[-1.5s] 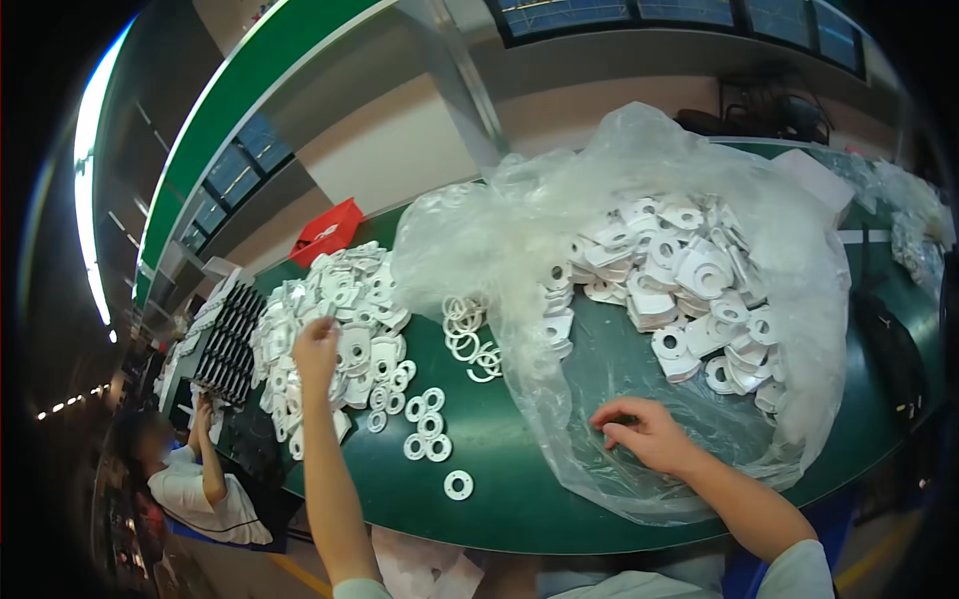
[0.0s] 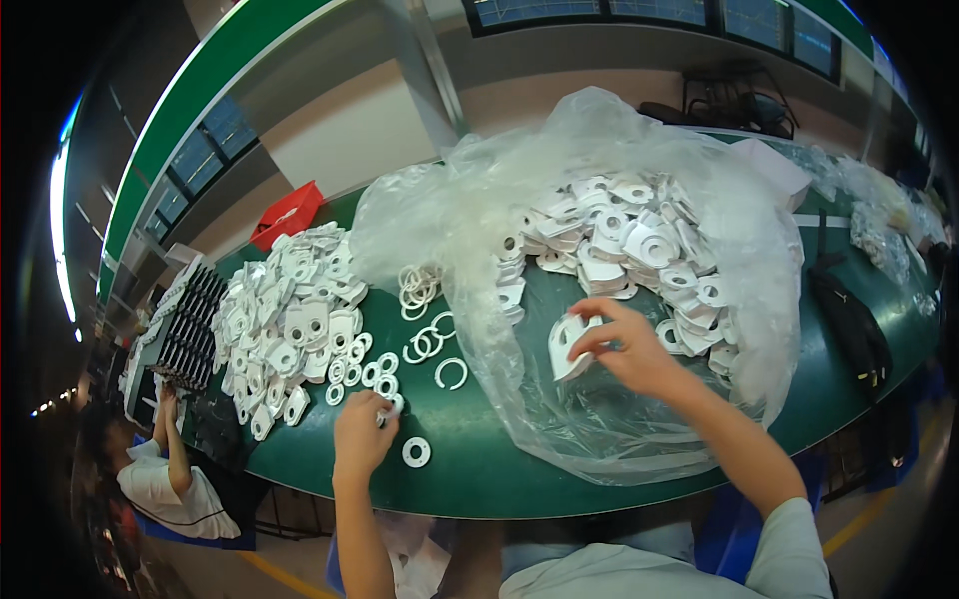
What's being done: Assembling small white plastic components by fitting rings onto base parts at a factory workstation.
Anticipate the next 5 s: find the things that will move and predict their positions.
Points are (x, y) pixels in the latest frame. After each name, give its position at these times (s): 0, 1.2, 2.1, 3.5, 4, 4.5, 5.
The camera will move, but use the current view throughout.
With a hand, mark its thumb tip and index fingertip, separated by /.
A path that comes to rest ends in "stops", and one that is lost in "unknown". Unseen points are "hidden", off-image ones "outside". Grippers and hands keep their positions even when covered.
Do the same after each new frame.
white plastic base plate: (571, 350) (564, 377) (563, 376) (564, 378) (567, 375) (570, 372) (573, 366)
wide white plastic washer: (388, 409) (556, 362) (558, 361) (559, 363) (562, 357) (568, 352) (570, 351)
thin white split ring: (451, 373) (451, 373) (502, 343) (558, 360) (564, 352) stops
left hand: (391, 417)/(385, 409) (531, 360)/(524, 351) (483, 329)/(487, 328) (534, 352)/(538, 340) stops
right hand: (601, 356)/(577, 357) (570, 375)/(556, 363) (578, 355)/(555, 365) (566, 379)/(551, 361) (567, 373)/(553, 360) (571, 369)/(558, 356) (569, 373)/(562, 353)

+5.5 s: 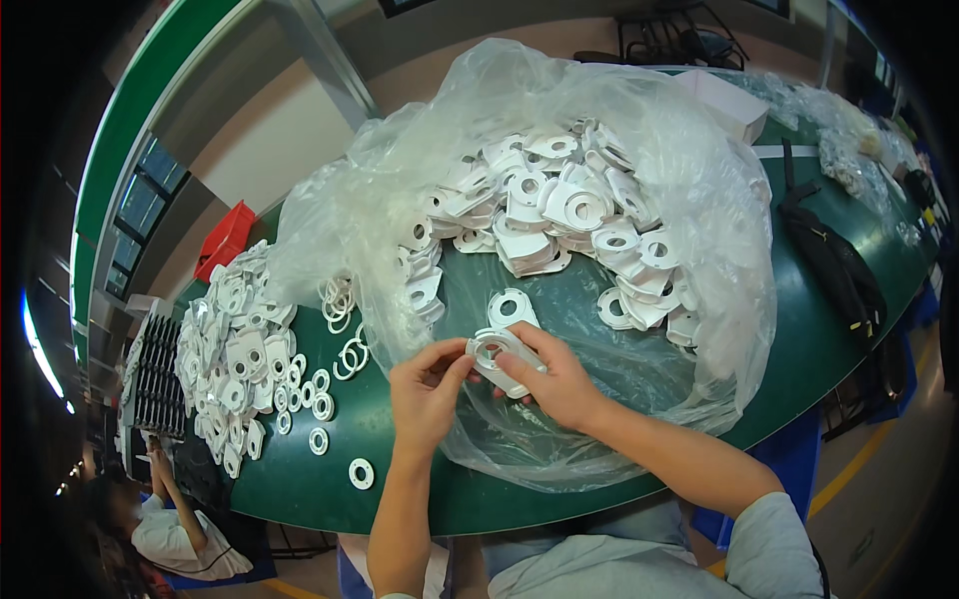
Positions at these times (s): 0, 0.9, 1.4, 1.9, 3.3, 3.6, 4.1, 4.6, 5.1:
white plastic base plate: (506, 362) (509, 387) (508, 377) (507, 380) hidden hidden hidden hidden hidden
white plastic base plate: (511, 310) (511, 310) (511, 310) (511, 310) (515, 317) (509, 309) (480, 384) (496, 380) (488, 379)
wide white plastic washer: (493, 352) (494, 379) (491, 365) (493, 371) hidden hidden hidden hidden hidden
wide white plastic washer: (322, 406) (322, 406) (322, 406) (322, 406) (322, 406) (320, 407) (425, 386) (475, 365) (471, 369)
thin white split ring: (487, 349) (493, 374) (490, 363) (491, 370) hidden hidden hidden hidden hidden
left hand: (467, 360)/(468, 340) (477, 369)/(477, 355) (486, 376)/(486, 342) (500, 388)/(482, 353) (338, 372)/(328, 355) (336, 408)/(323, 389) (450, 405)/(421, 365) (476, 384)/(472, 364) (375, 375)/(366, 356)
right hand: (499, 361)/(491, 350) (500, 360)/(501, 373) (511, 348)/(510, 364) (509, 358)/(498, 371) (524, 332)/(536, 298) (507, 323)/(513, 284) (488, 387)/(468, 377) stops

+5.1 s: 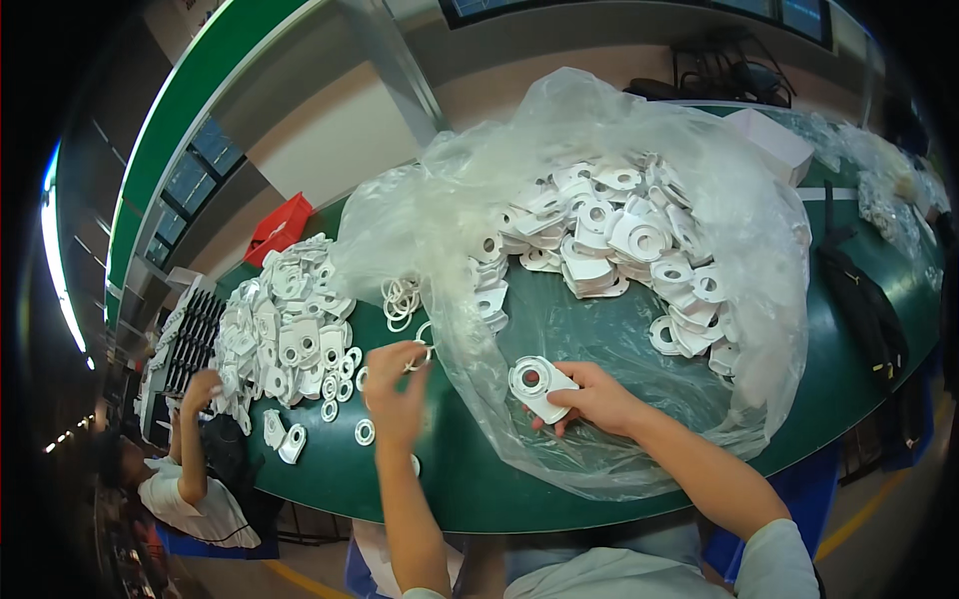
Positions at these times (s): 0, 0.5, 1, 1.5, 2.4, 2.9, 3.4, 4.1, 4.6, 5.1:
white plastic base plate: (542, 389) (540, 391) (538, 393) (539, 386) (546, 365) (547, 368) (547, 371) stops
wide white plastic washer: (530, 377) (526, 380) (526, 383) (529, 375) (542, 351) (543, 354) (542, 359) stops
thin white split ring: (417, 356) (417, 373) (382, 360) (402, 337) (507, 350) (526, 355) (529, 358) stops
left hand: (431, 376)/(426, 356) (402, 379)/(394, 372) (372, 365)/(370, 354) (411, 339)/(407, 323) (507, 354)/(505, 352) (518, 362)/(511, 358) stops
right hand: (547, 397)/(527, 386) (542, 399)/(525, 390) (541, 399)/(524, 391) (541, 393)/(524, 380) (550, 386)/(530, 357) (543, 374)/(532, 362) (544, 375)/(533, 366) (543, 373)/(531, 370) (548, 361)/(528, 370) (541, 380)/(527, 370)

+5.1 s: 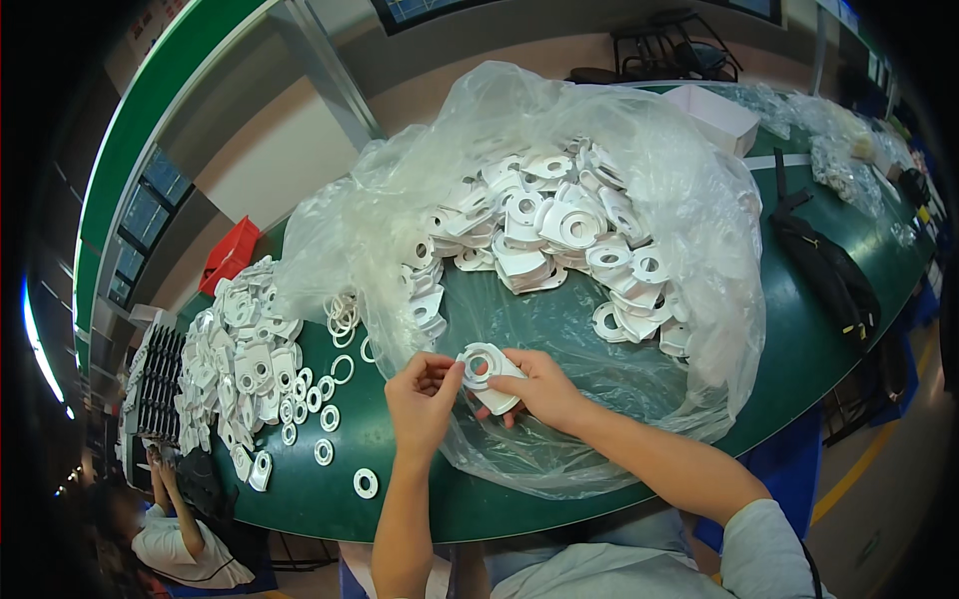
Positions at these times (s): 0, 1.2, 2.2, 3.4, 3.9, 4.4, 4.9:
white plastic base plate: (493, 377) (495, 376) (500, 400) hidden hidden hidden hidden
white plastic base plate: hidden hidden hidden hidden hidden (538, 218) (496, 335)
wide white plastic washer: (478, 365) (485, 364) (487, 390) hidden hidden hidden hidden
wide white plastic washer: (366, 482) (366, 482) (366, 482) (366, 482) (366, 482) (361, 482) (463, 363)
thin white split ring: (474, 365) (479, 361) (485, 385) hidden hidden hidden hidden
left hand: (458, 364)/(453, 366) (461, 369)/(463, 359) (474, 378)/(470, 370) (311, 338)/(308, 335) (331, 352)/(318, 337) (374, 492)/(361, 463) (472, 386)/(456, 348)
right hand: (488, 381)/(474, 372) (484, 374)/(475, 367) (488, 375)/(490, 394) (502, 372)/(495, 387) (516, 337)/(514, 326) (566, 233)/(544, 197) (494, 319)/(486, 306)

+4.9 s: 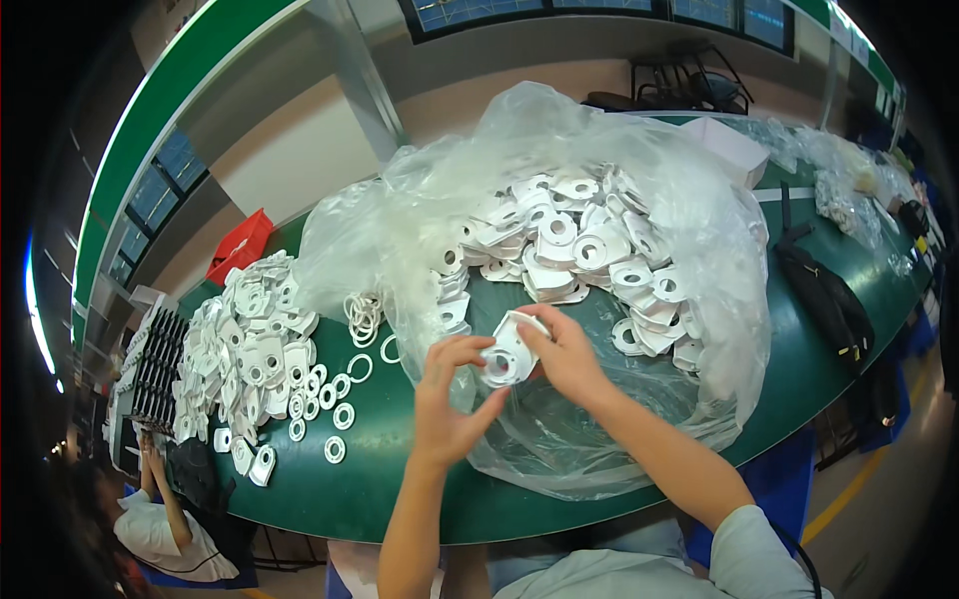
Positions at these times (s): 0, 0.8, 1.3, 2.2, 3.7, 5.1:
white plastic base plate: (520, 343) (506, 364) (504, 398) (501, 378) (490, 385) (487, 390)
wide white plastic washer: (499, 364) (495, 377) (500, 386) (491, 362) (482, 371) (480, 377)
thin white split ring: (393, 349) (393, 349) (393, 349) (390, 348) (474, 371) (476, 375)
left hand: (498, 390)/(488, 351) (501, 396)/(470, 353) (515, 405)/(505, 390) (396, 353)/(395, 349) (456, 369)/(463, 355) (454, 370)/(454, 364)
right hand: (520, 327)/(511, 315) (519, 342)/(503, 341) (490, 407)/(504, 423) (520, 349)/(480, 371) (491, 377)/(468, 386) (489, 380)/(469, 391)

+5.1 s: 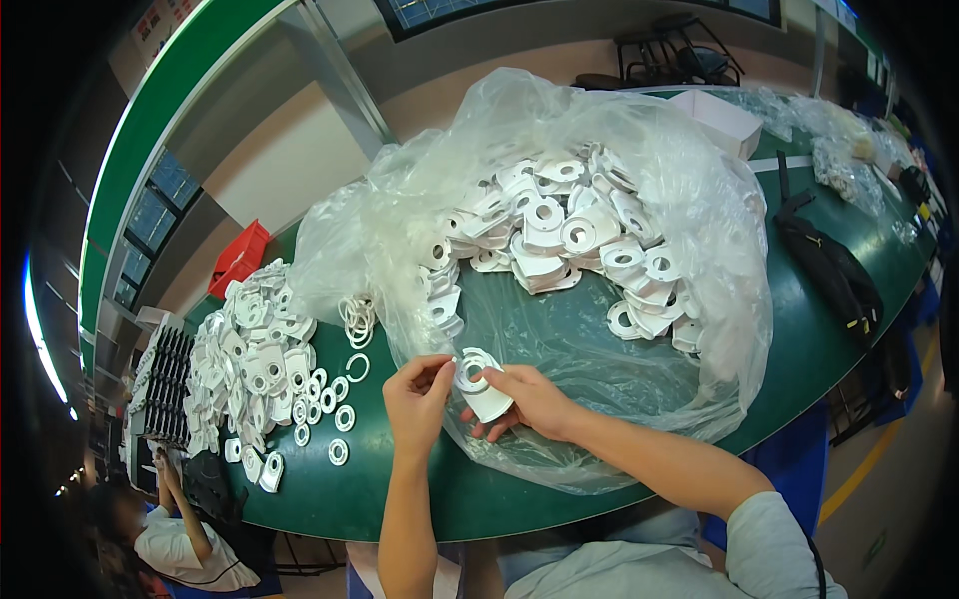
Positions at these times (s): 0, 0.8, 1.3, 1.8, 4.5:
right hand: (484, 374)/(467, 385) (482, 380)/(467, 384) (482, 393)/(467, 378) (482, 392)/(470, 375) (494, 358)/(471, 378)

